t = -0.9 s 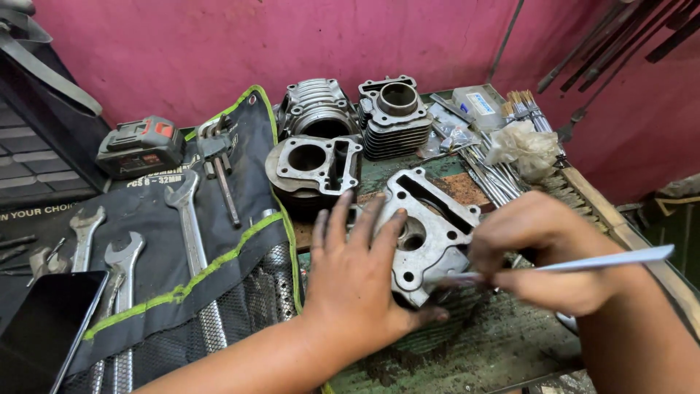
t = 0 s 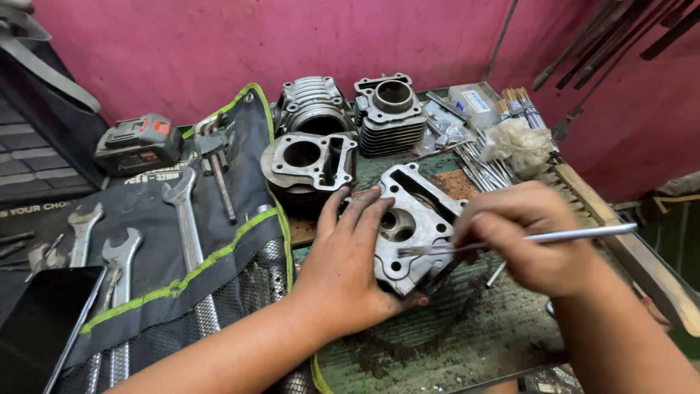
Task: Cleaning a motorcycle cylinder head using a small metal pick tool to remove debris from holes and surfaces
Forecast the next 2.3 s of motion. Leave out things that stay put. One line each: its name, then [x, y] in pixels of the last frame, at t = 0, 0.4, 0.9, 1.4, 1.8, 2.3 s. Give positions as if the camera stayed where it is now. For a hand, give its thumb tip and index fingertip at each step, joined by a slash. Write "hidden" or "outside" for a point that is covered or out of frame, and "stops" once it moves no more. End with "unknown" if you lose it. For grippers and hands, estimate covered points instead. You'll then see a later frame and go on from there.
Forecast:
thin silver-handled cleaning brush: [520, 240] [517, 266] [543, 261] [574, 247] [590, 234] [548, 261]
right hand: [474, 219]/[457, 250] [462, 258]/[450, 276] [522, 250]/[485, 273] [529, 240]/[525, 266] [557, 216]/[536, 241] [504, 256]/[490, 273]

